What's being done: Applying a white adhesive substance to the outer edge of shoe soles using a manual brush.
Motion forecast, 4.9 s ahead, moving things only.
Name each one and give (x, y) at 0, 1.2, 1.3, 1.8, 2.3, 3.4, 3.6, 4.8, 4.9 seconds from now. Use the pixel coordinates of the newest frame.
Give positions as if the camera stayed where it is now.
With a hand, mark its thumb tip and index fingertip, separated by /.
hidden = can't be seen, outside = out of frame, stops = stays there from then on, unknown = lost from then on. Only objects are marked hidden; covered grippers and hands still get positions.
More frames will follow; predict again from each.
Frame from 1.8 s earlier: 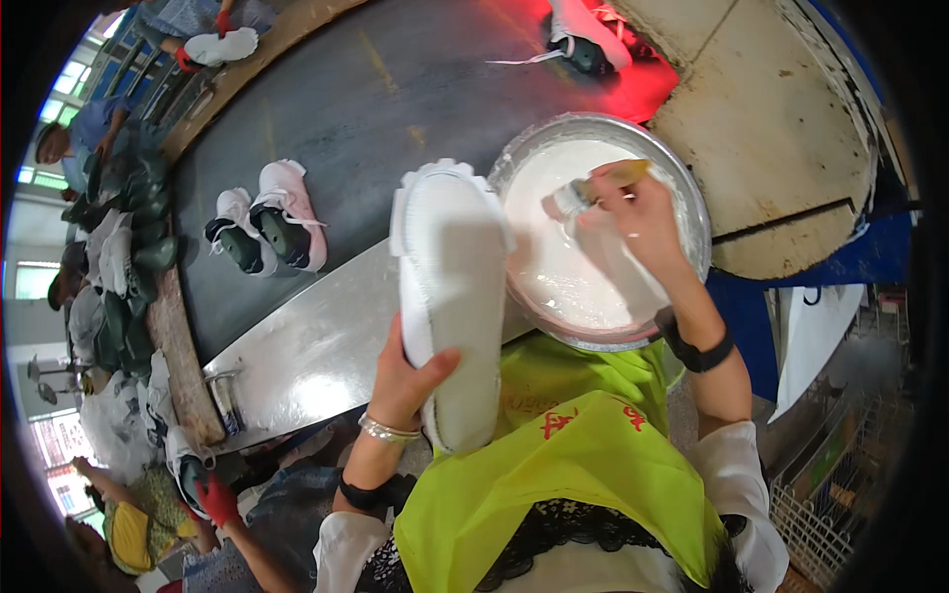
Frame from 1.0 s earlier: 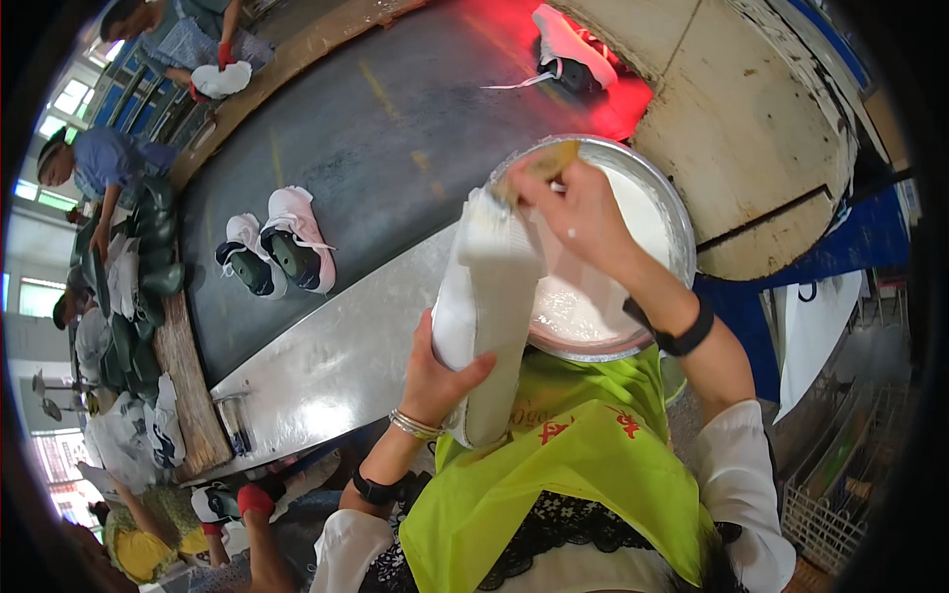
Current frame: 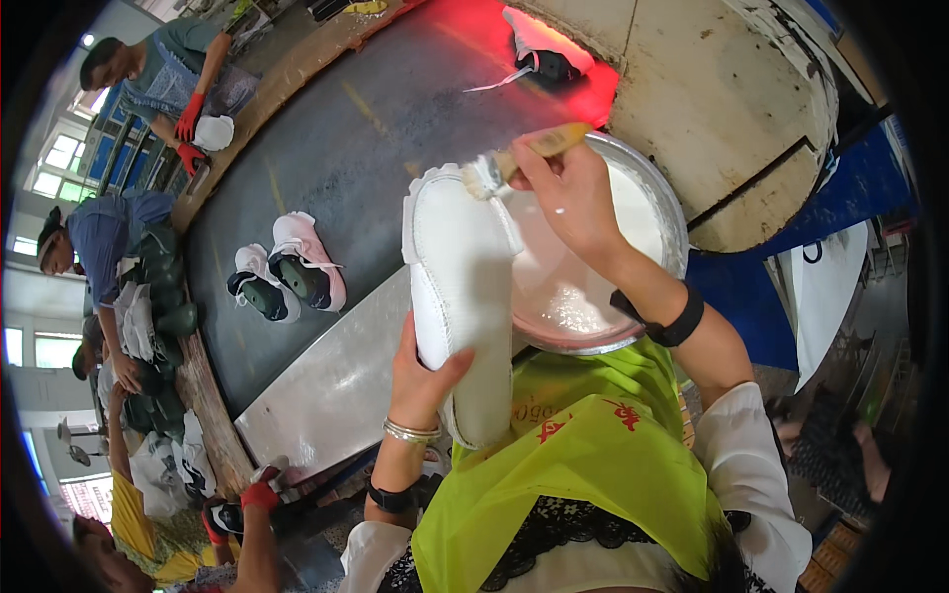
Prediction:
wooden-handled glue brush: (522, 157) (469, 170) (472, 171) (460, 184) (461, 191) (666, 233) (652, 206) (604, 250) (619, 244)
white sneaker on a green last: (463, 304) (458, 309) (457, 309) (444, 307) (439, 309) (468, 85) (450, 80) (479, 63) (479, 63)
white sneaker on a green last: (307, 262) (307, 262) (307, 262) (307, 262) (307, 262) (307, 262) (307, 262) (292, 258) (287, 256)
left hand: (471, 350)/(436, 306) (470, 361)/(404, 313) (465, 360)/(397, 314) (455, 360)/(383, 314) (444, 363)/(381, 313) (476, 72)/(430, 90) (393, 109)/(368, 95) (326, 295)/(261, 280) (313, 291)/(253, 279)
right hand: (521, 151)/(516, 157) (462, 165)/(471, 178) (463, 167)/(472, 180) (450, 191)/(465, 190) (453, 213)/(454, 205) (662, 223)/(657, 214) (629, 215)/(629, 205) (618, 245)/(611, 236) (629, 238)/(621, 229)

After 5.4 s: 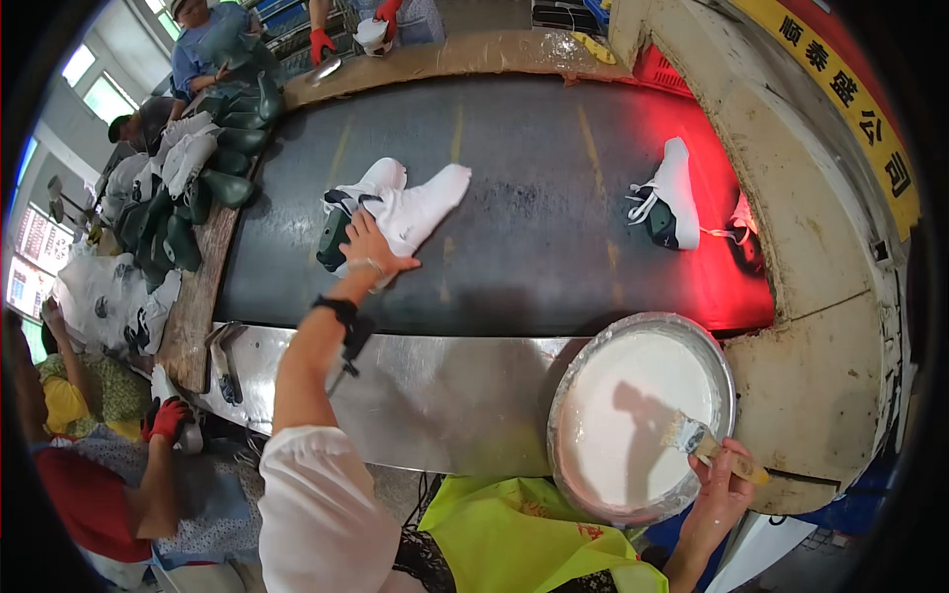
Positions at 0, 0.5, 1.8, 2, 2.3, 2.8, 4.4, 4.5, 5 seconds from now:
wooden-handled glue brush: (715, 451) (704, 479) (692, 376) (632, 418) (691, 341) (676, 366) (681, 410) (674, 413) (668, 414)
white sneaker on a green last: (409, 216) (442, 264) (540, 411) (547, 421) (558, 422) (520, 415) (491, 419) (493, 421) (494, 432)
left hand: (416, 267)/(364, 212) (419, 277)/(426, 287) (499, 479)/(499, 429) (508, 483)/(510, 428) (509, 488)/(511, 427) (480, 481)/(485, 430) (426, 490)/(483, 441) (428, 493)/(484, 441) (426, 509)/(493, 454)
right hand: (729, 452)/(726, 440) (717, 481)/(713, 469) (688, 377)/(690, 362) (632, 412)/(634, 395) (688, 351)/(676, 345) (677, 371)/(664, 361) (699, 415)/(687, 388) (692, 418)/(679, 392) (680, 419)/(669, 394)

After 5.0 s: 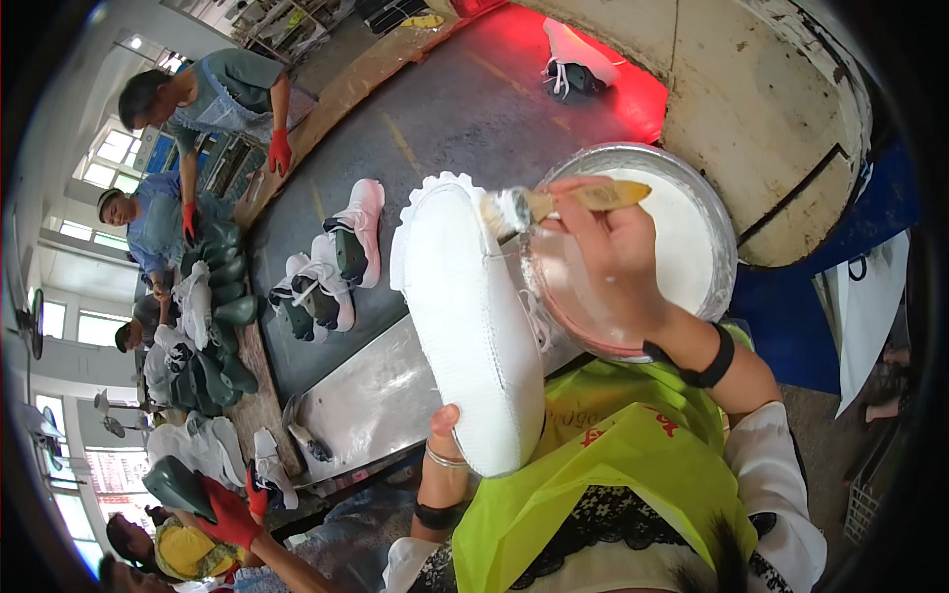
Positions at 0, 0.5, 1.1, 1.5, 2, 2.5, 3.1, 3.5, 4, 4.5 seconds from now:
wooden-handled glue brush: (560, 203) (631, 228) (567, 192) (572, 173) (573, 201) (562, 209) (567, 178) (580, 189) (647, 231) (746, 233)
white sneaker on a green last: (469, 322) (480, 306) (511, 304) (518, 308) (513, 294) (510, 294) (516, 301) (511, 300) (497, 145) (536, 71)
left hand: (448, 414)/(503, 352) (475, 388)/(464, 346) (512, 374)/(484, 333) (521, 370)/(485, 321) (522, 365)/(472, 310) (520, 368)/(466, 309) (505, 368)/(484, 326) (497, 366)/(491, 335) (486, 162)/(477, 173) (521, 109)/(520, 104)
right hand: (567, 197)/(552, 189) (626, 224)/(634, 225) (572, 177)/(565, 179) (573, 160)/(566, 166) (568, 192)/(567, 201) (551, 211)/(562, 215) (560, 190)/(557, 190) (576, 199)/(570, 203) (630, 242)/(633, 226) (736, 232)/(732, 224)

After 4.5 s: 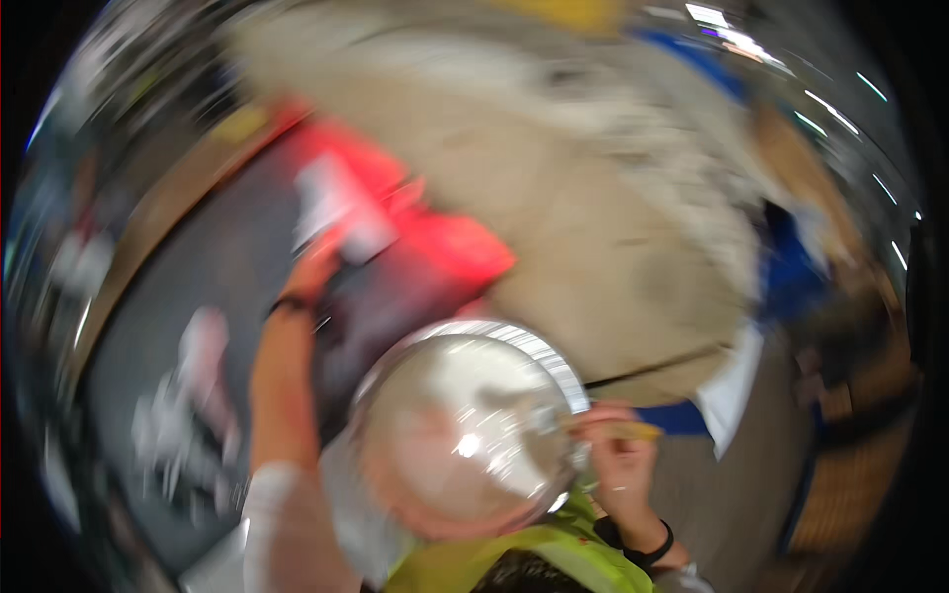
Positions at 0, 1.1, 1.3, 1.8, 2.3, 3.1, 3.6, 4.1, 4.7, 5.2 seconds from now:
wooden-handled glue brush: (605, 428) (546, 470) (595, 487) (425, 428) (426, 442) (422, 551) (417, 589) (467, 454) (450, 495) (369, 537)
white sneaker on a green last: (208, 371) (215, 391) (243, 432) (311, 566) (359, 542) (358, 541) (352, 536) (323, 551) (332, 542) (372, 544)
left hand: (324, 262)/(322, 251) (217, 382)/(195, 388) (210, 439)/(211, 443) (274, 592)/(295, 553) (307, 565)/(340, 539) (303, 559)/(337, 529) (298, 558)/(335, 525) outside (312, 559)/(349, 533) (316, 563)/(350, 531)
right hand: (593, 430)/(589, 422) (574, 477)/(551, 462) (615, 491)/(593, 467) (420, 436)/(426, 426) (410, 456)/(406, 447) (410, 557)/(406, 543) (409, 582)/(402, 577) (457, 463)/(459, 451) (443, 504)/(435, 489) (375, 533)/(363, 512)

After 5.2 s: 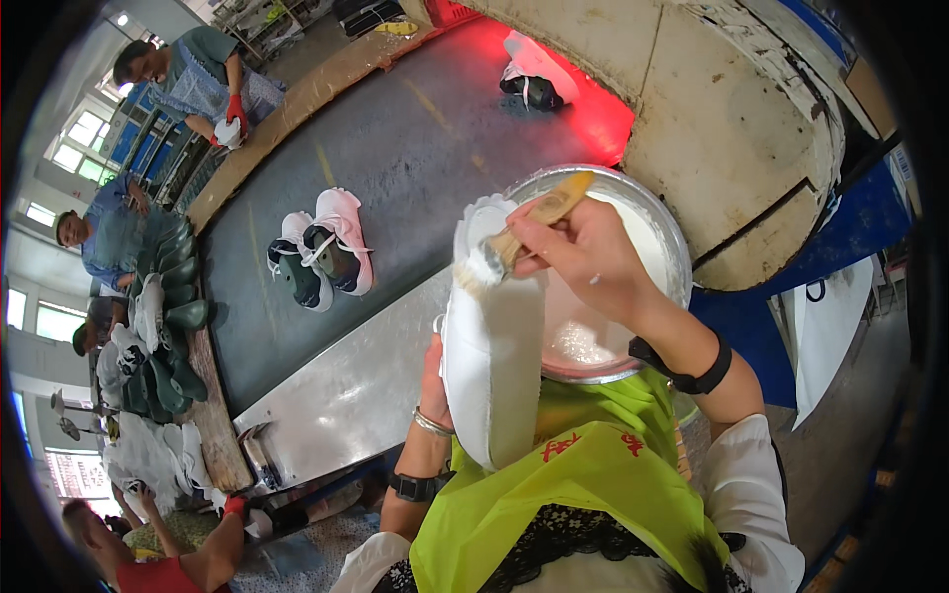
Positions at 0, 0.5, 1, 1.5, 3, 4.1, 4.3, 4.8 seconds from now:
wooden-handled glue brush: (522, 233) (532, 252) (510, 247) (516, 284) (480, 306) (675, 243) (675, 237) (657, 251)
white sneaker on a green last: (491, 334) (482, 336) (466, 348) (463, 349) (427, 347) (511, 99) (518, 94) (521, 91)
left hand: (432, 334)/(475, 317) (428, 325)/(469, 319) (421, 329)/(463, 326) (424, 330)/(470, 332) (393, 327)/(437, 319) (478, 91)/(497, 111) (503, 85)/(522, 116) (359, 272)/(317, 227)
right hand: (532, 216)/(523, 216) (523, 245)/(526, 254) (505, 254)/(507, 246) (515, 287)/(508, 279) (499, 305)/(425, 279) (663, 249)/(664, 233) (677, 233)/(681, 223) (662, 253)/(658, 237)

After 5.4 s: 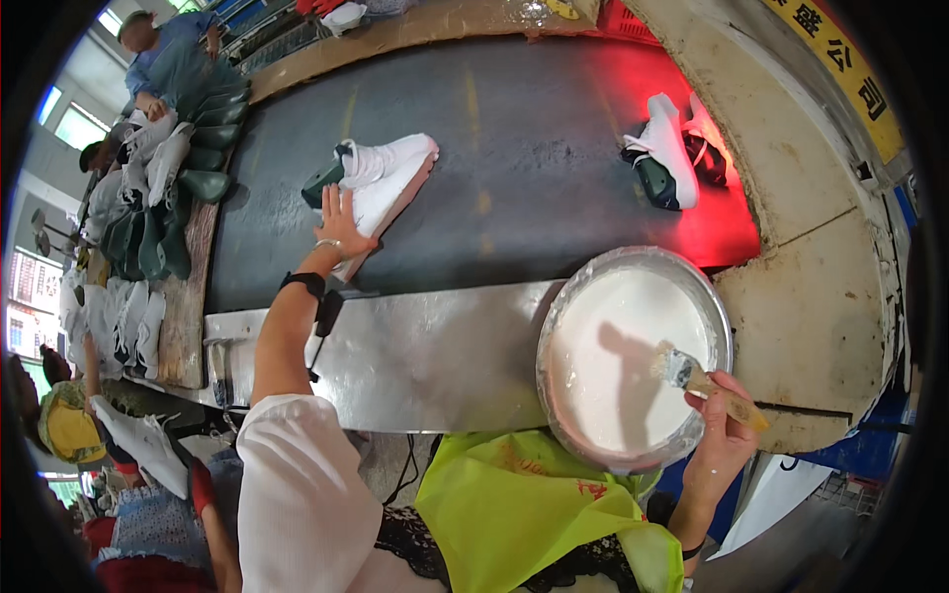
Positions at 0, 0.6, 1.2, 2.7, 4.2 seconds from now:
wooden-handled glue brush: (709, 388) (672, 372) (677, 336) (552, 398) (685, 399)
white sneaker on a green last: (380, 205) (428, 310) (453, 358) (493, 388) (509, 358)
white sneaker on a green last: (348, 165) (396, 188) stops
left hand: (374, 243)/(347, 189) (414, 356)/(435, 340) (447, 414)/(462, 384) (482, 443)/(469, 389) (490, 428)/(489, 379)
right hand: (714, 393)/(715, 377) (673, 367)/(671, 357) (672, 335)/(668, 331) (553, 389)/(551, 378) (679, 398)/(676, 384)

